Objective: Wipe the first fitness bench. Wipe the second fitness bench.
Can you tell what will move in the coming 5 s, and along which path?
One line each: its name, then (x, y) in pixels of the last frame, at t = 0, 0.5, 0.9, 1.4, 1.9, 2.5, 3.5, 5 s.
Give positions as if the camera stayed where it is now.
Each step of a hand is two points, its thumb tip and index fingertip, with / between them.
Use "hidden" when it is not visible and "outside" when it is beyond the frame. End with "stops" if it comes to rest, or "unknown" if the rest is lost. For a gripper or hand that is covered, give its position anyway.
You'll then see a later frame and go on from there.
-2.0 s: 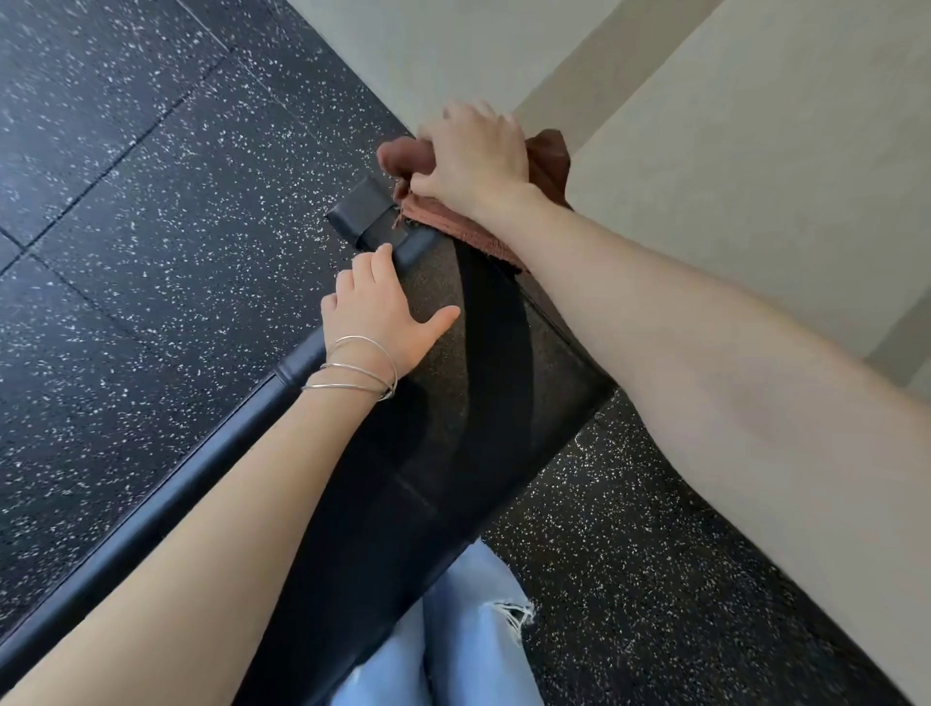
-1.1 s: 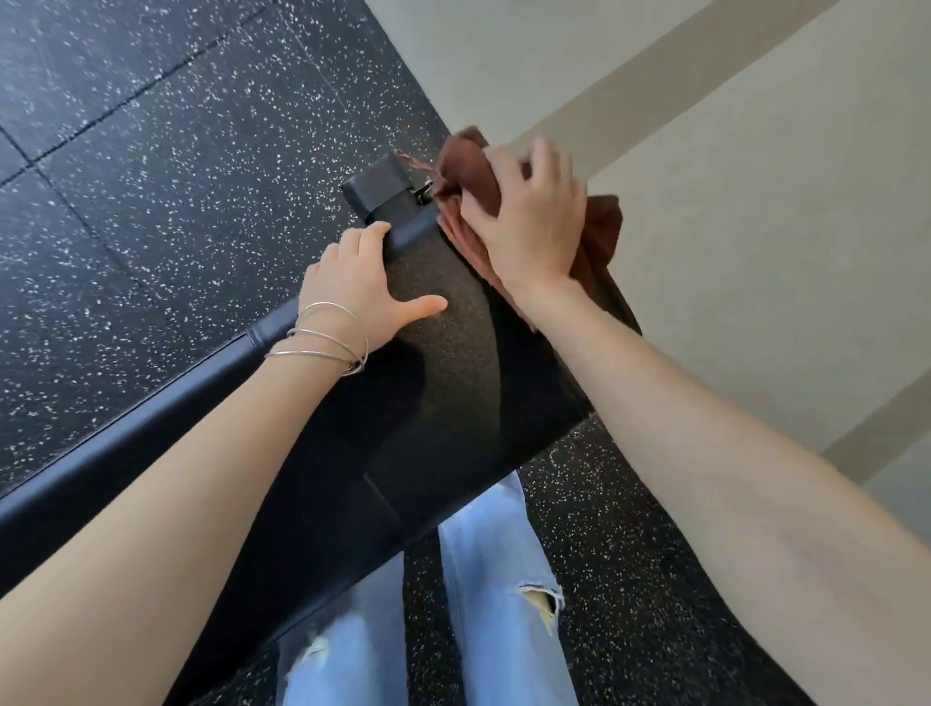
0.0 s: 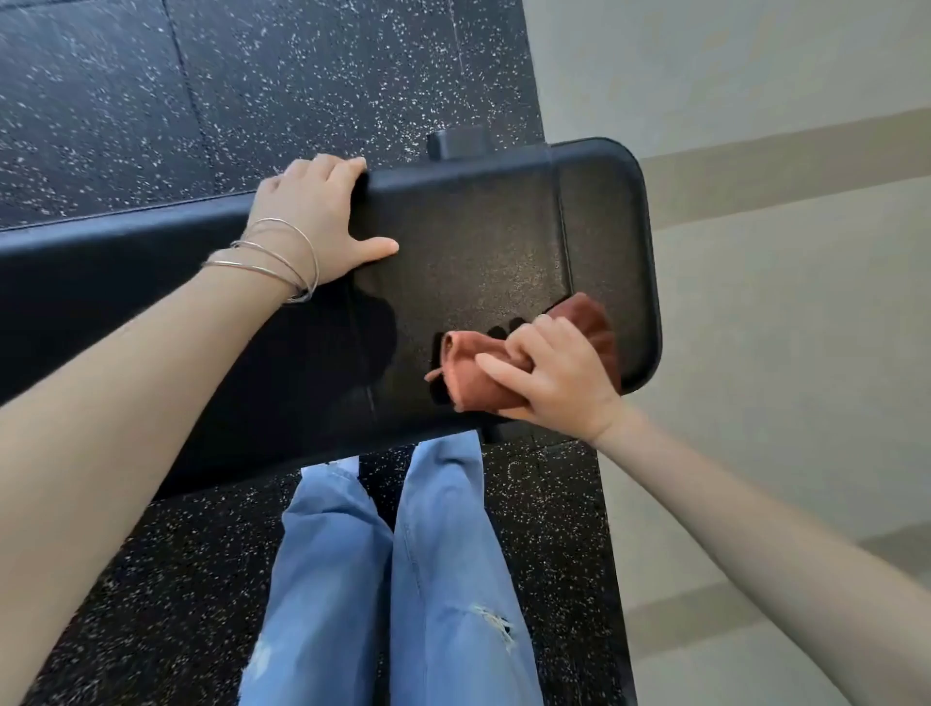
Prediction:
reddish-brown cleaning cloth: (524, 357) (357, 363) (415, 196) (397, 354) (300, 603) hidden hidden hidden
left hand: (392, 239)/(356, 154) (339, 245)/(308, 162) (214, 324)/(166, 244) (226, 372)/(193, 277) unknown
right hand: (491, 383)/(488, 348) (305, 381)/(318, 341) (365, 116)/(408, 115) (355, 338)/(380, 322) (92, 616)/(210, 471) unknown

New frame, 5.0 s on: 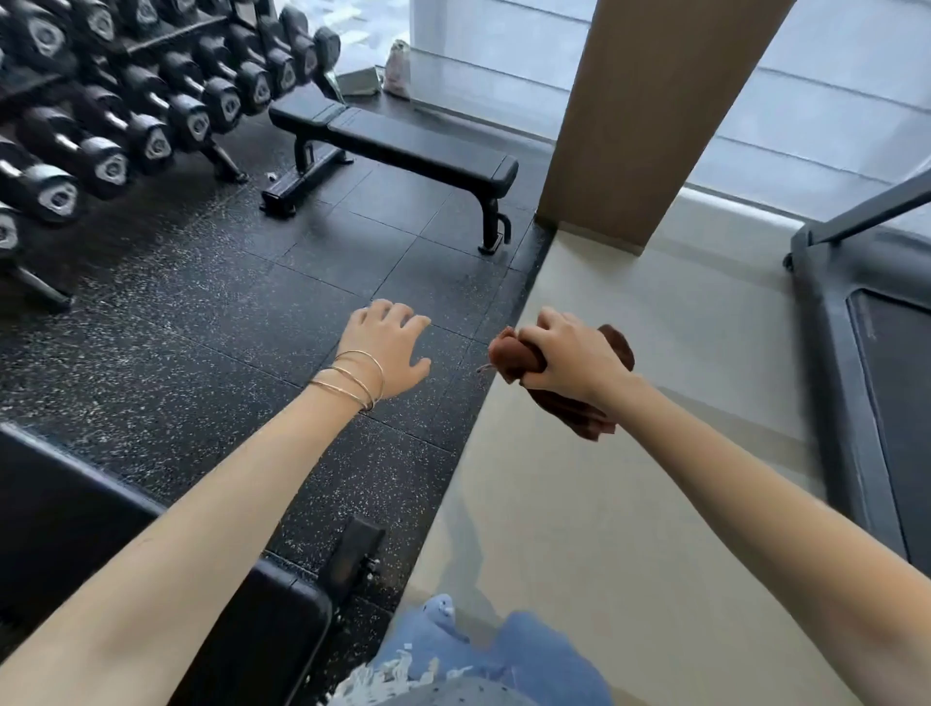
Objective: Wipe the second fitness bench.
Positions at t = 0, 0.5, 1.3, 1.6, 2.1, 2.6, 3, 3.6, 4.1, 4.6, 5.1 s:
reddish-brown cleaning cloth: (564, 374) (556, 244) (504, 124) (496, 105) (508, 78) (501, 74) (490, 98) (498, 156) (501, 160) (493, 173) (490, 149)
left hand: (430, 352)/(427, 309) (454, 239)/(449, 209) (433, 125)/(429, 106) (435, 102)/(434, 87) (464, 68)/(461, 57) (468, 72)/(468, 67) (462, 98)/(463, 97) (480, 150)/(482, 140) (476, 158)/(482, 146) (476, 159)/(482, 145) (464, 155)/(464, 139)
right hand: (514, 375)/(516, 341) (520, 248)/(518, 228) (480, 127)/(478, 114) (474, 107)/(474, 97) (490, 79)/(492, 73) (486, 73)/(490, 70) (479, 96)/(484, 94) (490, 153)/(495, 152) (494, 159)/(500, 157) (486, 172)/(493, 172) (483, 147)/(489, 147)

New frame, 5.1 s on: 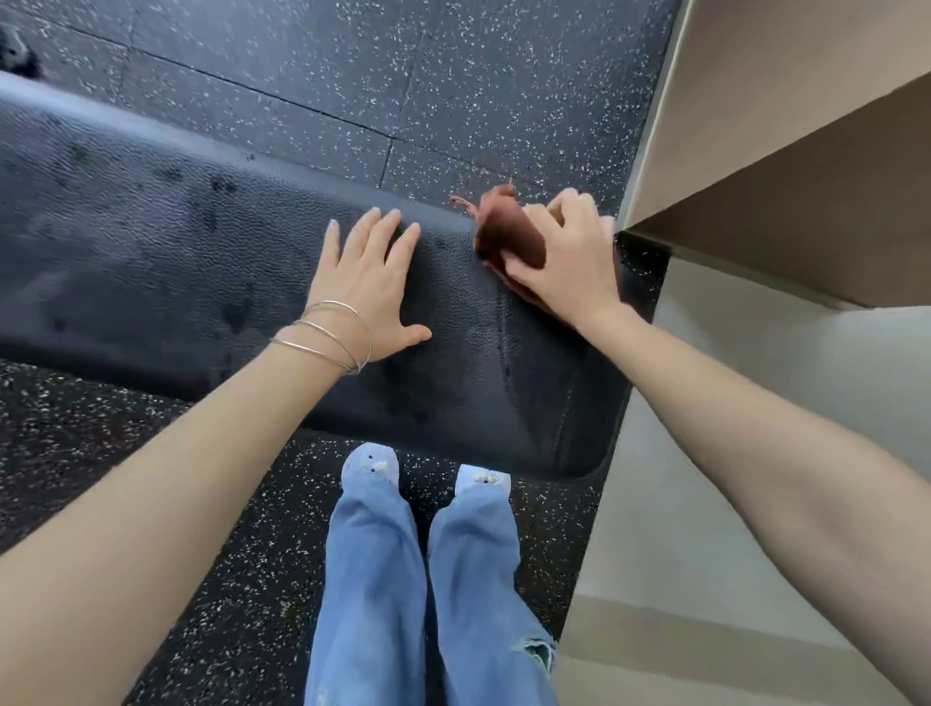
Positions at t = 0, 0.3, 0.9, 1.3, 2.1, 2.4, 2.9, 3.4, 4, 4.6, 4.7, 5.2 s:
reddish-brown cleaning cloth: (535, 250) (524, 335) (554, 302) (300, 171) (215, 272) (450, 343) (339, 309) (384, 416) (401, 404) (333, 387) (245, 369) (233, 365)
left hand: (426, 326)/(410, 214) (393, 274)/(361, 186) (340, 239)/(331, 169) (284, 271)/(234, 200) (258, 392)/(130, 359) (258, 386)/(132, 350) (256, 384)/(137, 347) (282, 412)/(199, 420) (315, 388)/(285, 400) (248, 456)/(171, 439) (233, 482)/(157, 484) (445, 373)/(327, 426)
right hand: (505, 251)/(527, 225) (486, 364)/(497, 325) (521, 330)/(534, 301) (262, 188)/(263, 138) (202, 319)/(184, 281) (444, 397)/(423, 358) (326, 352)/(311, 312) (389, 469)/(349, 442) (405, 449)/(379, 433) (332, 431)/(307, 403) (240, 416)/(213, 384) (235, 417)/(202, 388)

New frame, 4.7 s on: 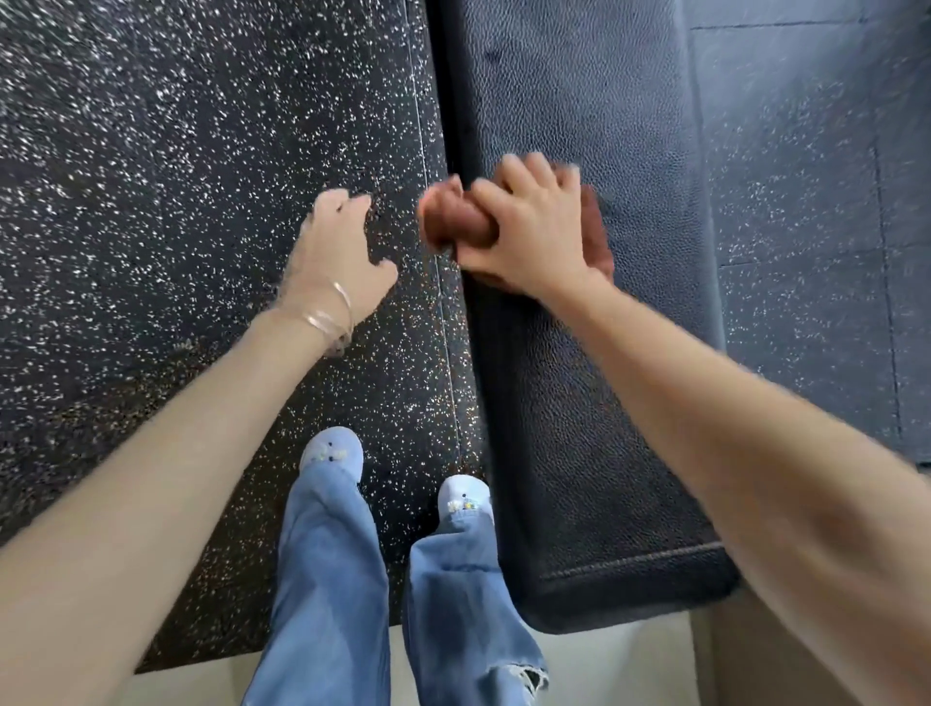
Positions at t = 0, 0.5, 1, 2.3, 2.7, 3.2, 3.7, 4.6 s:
reddish-brown cleaning cloth: (515, 233) (515, 220) (512, 190) (531, 14) (625, 98) (653, 122) (627, 237) outside
left hand: (388, 261)/(360, 189) (585, 427)/(488, 333) (565, 356)/(490, 272) (528, 193)/(489, 96) (528, 172)/(485, 87) (527, 136)/(496, 60) (519, 123)/(508, 46) outside
right hand: (465, 244)/(486, 207) (462, 239)/(476, 198) (462, 206)/(481, 173) (483, 33)/(502, 7) (583, 100)/(617, 87) (609, 99)/(651, 88) (569, 244)/(597, 214) outside

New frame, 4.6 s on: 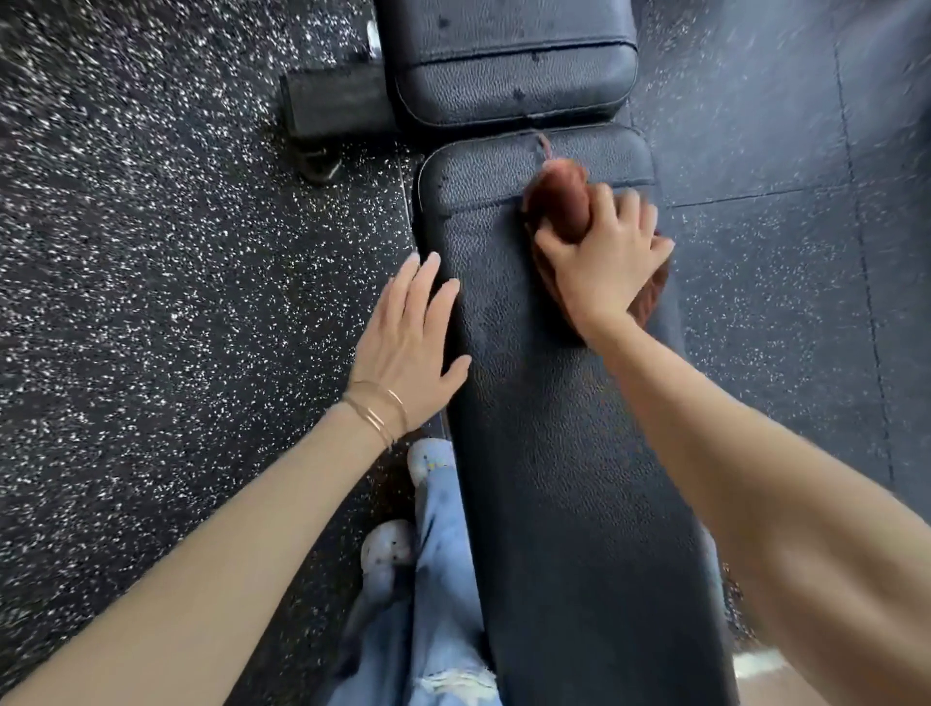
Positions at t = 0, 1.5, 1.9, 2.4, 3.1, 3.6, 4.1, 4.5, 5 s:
reddish-brown cleaning cloth: (589, 240) (479, 218) (475, 235) (486, 379) (516, 382) (524, 175) (600, 188) (524, 253) (615, 148)
left hand: (460, 354)/(442, 279) (373, 238)/(373, 153) (410, 195)/(441, 133) (437, 191)/(453, 132) (419, 190)/(451, 134) (434, 240)/(430, 146) (453, 242)/(431, 142) (448, 244)/(431, 144) (482, 247)/(470, 129)
right hand: (541, 226)/(585, 206) (427, 226)/(453, 193) (425, 246)/(444, 214) (433, 375)/(450, 353) (455, 394)/(470, 358) (476, 161)/(519, 146) (563, 168)/(607, 170) (485, 276)/(493, 231) (579, 122)/(618, 107)

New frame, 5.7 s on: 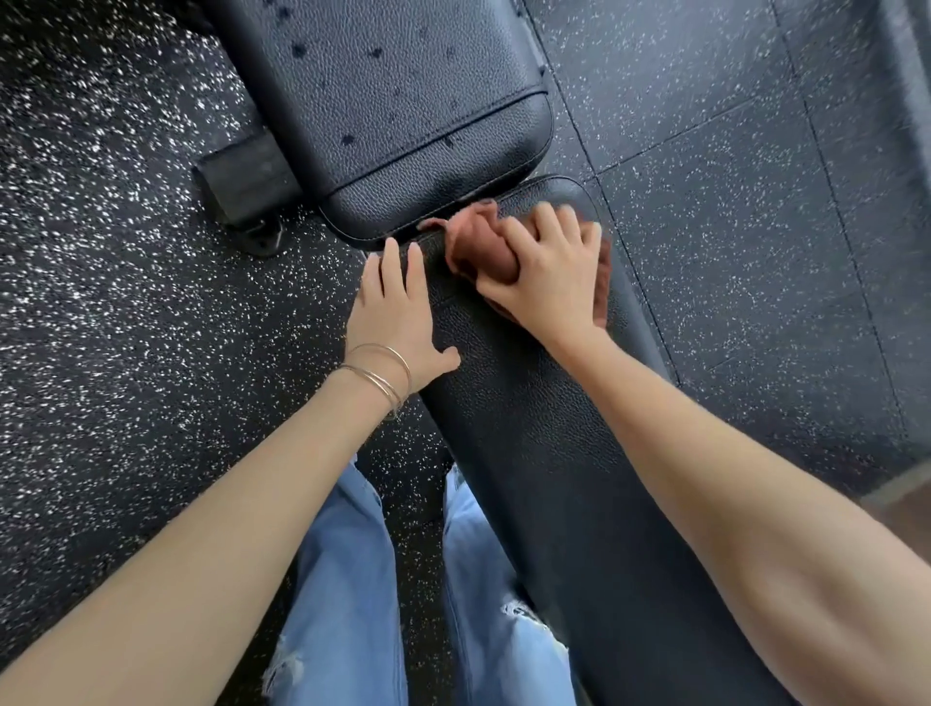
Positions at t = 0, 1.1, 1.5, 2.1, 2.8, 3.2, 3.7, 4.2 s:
reddish-brown cleaning cloth: (527, 259) (427, 102) (451, 108) (457, 82) outside outside outside outside
left hand: (456, 348)/(410, 240) (345, 242)/(329, 157) (329, 237)/(329, 162) (332, 172)/(322, 125) (197, 89)/(176, 19) (203, 60)/outside (207, 68)/outside (210, 62)/outside
right hand: (484, 275)/(508, 242) (383, 101)/(398, 57) (412, 122)/(442, 86) (419, 79)/(452, 61) outside outside outside outside

